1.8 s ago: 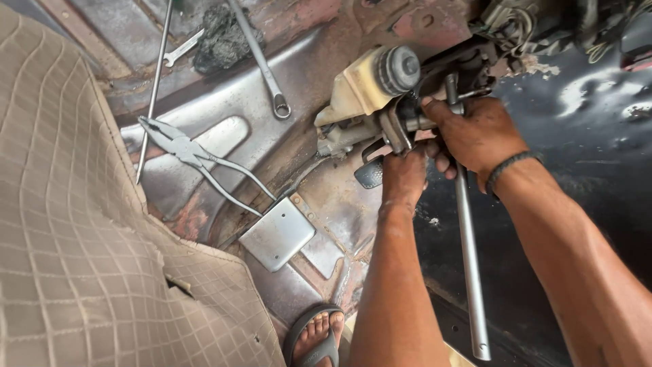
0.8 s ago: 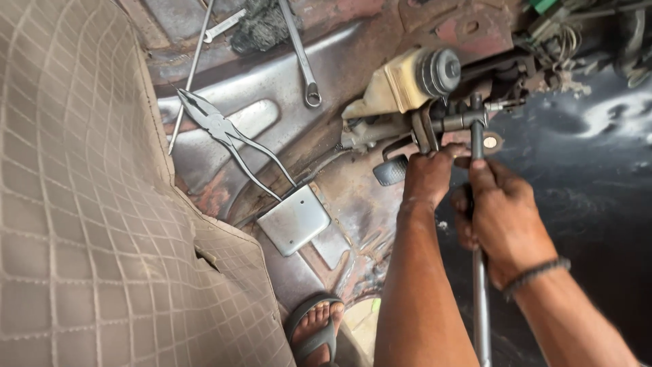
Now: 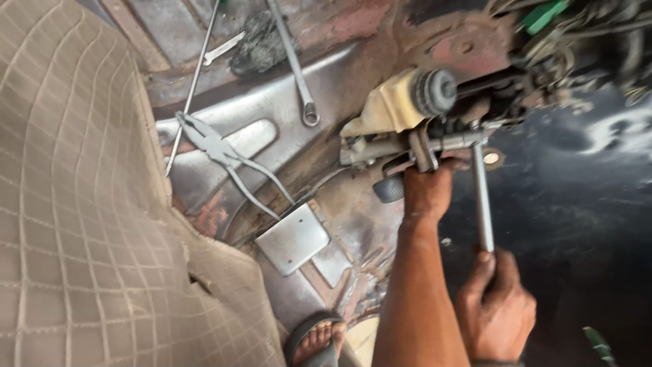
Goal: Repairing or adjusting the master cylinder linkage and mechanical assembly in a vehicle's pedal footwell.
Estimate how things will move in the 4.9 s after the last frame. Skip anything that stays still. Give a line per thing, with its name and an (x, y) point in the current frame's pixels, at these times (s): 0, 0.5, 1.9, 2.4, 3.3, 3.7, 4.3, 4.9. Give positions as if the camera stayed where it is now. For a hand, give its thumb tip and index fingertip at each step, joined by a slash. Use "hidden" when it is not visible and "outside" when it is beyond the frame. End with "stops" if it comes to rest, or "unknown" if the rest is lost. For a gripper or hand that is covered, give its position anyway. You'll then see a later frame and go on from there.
long sliding T-handle socket wrench: (484, 214) (481, 181) (470, 227) (472, 223) (477, 177) (478, 188) (462, 207) (473, 218)
left hand: (460, 159)/(467, 154) (449, 163)/(442, 164) (442, 163)/(448, 171) (443, 161)/(440, 167) (456, 152)/(451, 153) (449, 155)/(447, 165) (441, 151)/(445, 152) (442, 141)/(446, 141)
right hand: (486, 254)/(483, 249) (465, 211)/(475, 213) (447, 118)/(444, 149) (433, 124)/(443, 162) (463, 202)/(476, 204) (463, 196)/(475, 194) (453, 172)/(491, 122) (456, 125)/(470, 113)

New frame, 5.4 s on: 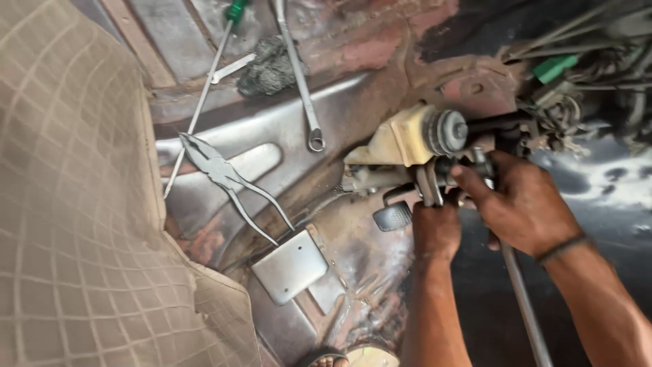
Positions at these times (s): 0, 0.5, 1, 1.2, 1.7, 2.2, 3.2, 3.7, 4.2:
long sliding T-handle socket wrench: (510, 260) (487, 256) (489, 262) (481, 256) (474, 262) (480, 192) (507, 225) (499, 225) (512, 248)
left hand: (460, 185)/(458, 186) (458, 186)/(459, 202) (460, 184)/(458, 207) (451, 185)/(457, 199) (452, 184)/(458, 195) (471, 202)/(472, 206) (433, 198)/(431, 193) (441, 198)/(439, 197) (454, 193)/(439, 200)
right hand: (451, 168)/(478, 186) (466, 161)/(471, 203) (450, 174)/(477, 200) (457, 177)/(493, 181) (473, 224)/(485, 191) (480, 219)/(478, 215) (485, 200)/(495, 197) (477, 204)/(485, 203) (489, 209)/(504, 203)

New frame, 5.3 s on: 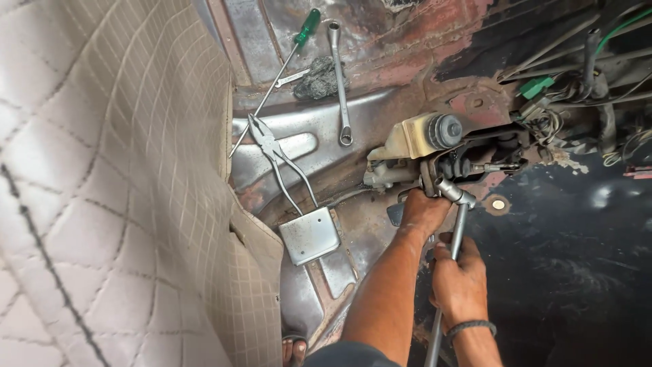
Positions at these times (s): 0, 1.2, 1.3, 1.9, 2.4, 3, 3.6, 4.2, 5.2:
long sliding T-handle socket wrench: (452, 257) (449, 268) (454, 267) (440, 255) (460, 276) (459, 259) (486, 211) (471, 227) (471, 238)
left hand: (450, 198)/(446, 201) (458, 193)/(441, 203) (458, 196)/(444, 203) (454, 200)/(439, 201) (450, 203)/(441, 201) (447, 211)/(435, 200) (462, 202)/(439, 200) (444, 198)/(429, 203) (444, 201)/(437, 203)
right hand: (440, 246)/(441, 241) (445, 212)/(442, 219) (450, 220)/(451, 209) (436, 201)/(440, 211) (441, 229)/(463, 194) (446, 244)/(442, 254) (480, 242)/(490, 244) (459, 231)/(489, 209) (450, 162)/(456, 162)

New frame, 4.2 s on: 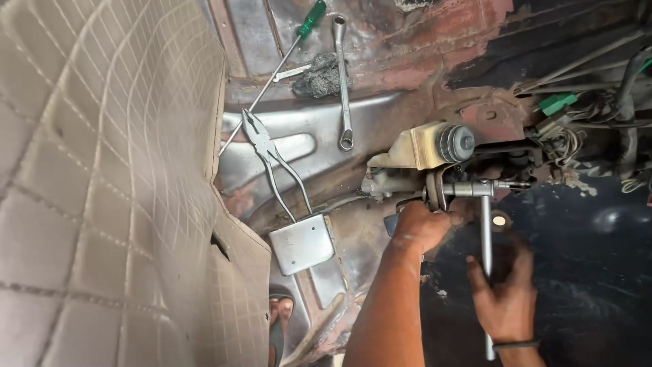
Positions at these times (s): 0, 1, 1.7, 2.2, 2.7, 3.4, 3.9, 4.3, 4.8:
long sliding T-handle socket wrench: (487, 255) (488, 269) (468, 271) (463, 290) (477, 282) (483, 251) (458, 263) (476, 258) (443, 265)
left hand: (456, 219)/(437, 221) (456, 222)/(446, 221) (452, 218)/(447, 222) (462, 217)/(459, 221) (461, 212)/(455, 210) (458, 207)/(445, 212) (451, 212)/(440, 218) (451, 211)/(440, 211) (448, 210)/(440, 213)
right hand: (473, 259)/(508, 235) (470, 182)/(474, 180) (453, 183)/(454, 221) (462, 177)/(459, 204) (462, 176)/(479, 202) (471, 178)/(479, 194) (472, 178)/(480, 180) (483, 162)/(498, 168) (441, 168)/(443, 196)

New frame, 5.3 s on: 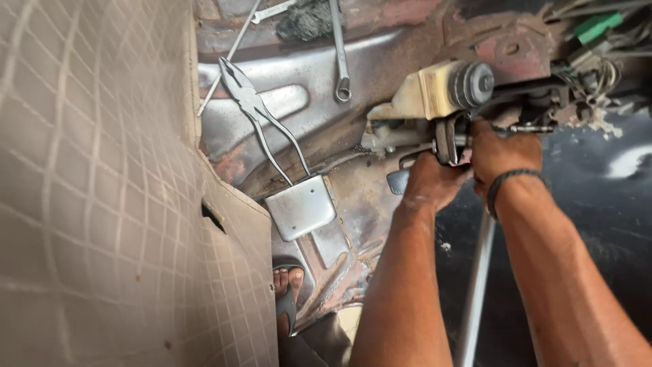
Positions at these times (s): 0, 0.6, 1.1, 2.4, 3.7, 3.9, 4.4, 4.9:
long sliding T-handle socket wrench: (485, 236) (487, 254) (491, 225) (480, 193) stops
dark grey wad of cleaning rag: (309, 18) (309, 18) (309, 18) (309, 18) (452, 235) (463, 193) (446, 181) (447, 189)
small steel spanner: (434, 150) (434, 153) (434, 151) hidden (432, 150) (434, 150) (432, 153) (434, 172)
left hand: (477, 169)/(464, 168) (465, 169)/(455, 162) (464, 170)/(455, 163) (461, 159)/(446, 154) (461, 156)/(460, 162) (459, 158)/(452, 161) (436, 168)/(440, 163) (310, 269)/(317, 264)
right hand: (477, 118)/(477, 155) (467, 129)/(498, 145) (485, 118)/(493, 145) (490, 121)/(513, 123) (443, 242)/(452, 240) (461, 202)/(463, 195) (454, 190)/(452, 182) (455, 198)/(446, 194)

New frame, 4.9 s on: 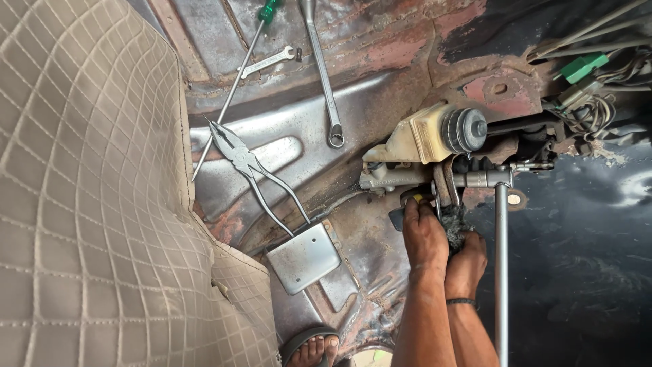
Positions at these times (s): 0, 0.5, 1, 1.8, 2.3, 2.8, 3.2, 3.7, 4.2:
long sliding T-handle socket wrench: (501, 265) (501, 265) (501, 265) (500, 231) (492, 237) (490, 252) (479, 268) (494, 270) (479, 236)
dark grey wad of cleaning rag: (454, 227) (457, 245) (450, 243) (457, 257) (447, 244) (444, 247) (449, 232) (446, 244) (449, 235)
small steel spanner: (438, 205) (433, 200) (430, 195) (432, 202) (427, 191) (424, 197) (430, 192) (427, 194) (425, 188)
left hand: (315, 322)/(322, 314) (302, 331)/(312, 325) (326, 314)/(341, 308) (430, 212)/(435, 214) (424, 205)/(438, 208) (415, 199)/(432, 199) (416, 193)/(431, 196) (415, 193)/(439, 200) (420, 196)/(433, 202)
right hand: (465, 243)/(455, 237) (512, 261)/(497, 256) (588, 297)/(562, 294) (483, 249)/(489, 267) (485, 178)/(505, 159) (488, 168)/(492, 169) (470, 158)/(469, 167) (466, 159)/(500, 156) (475, 223)/(484, 231)

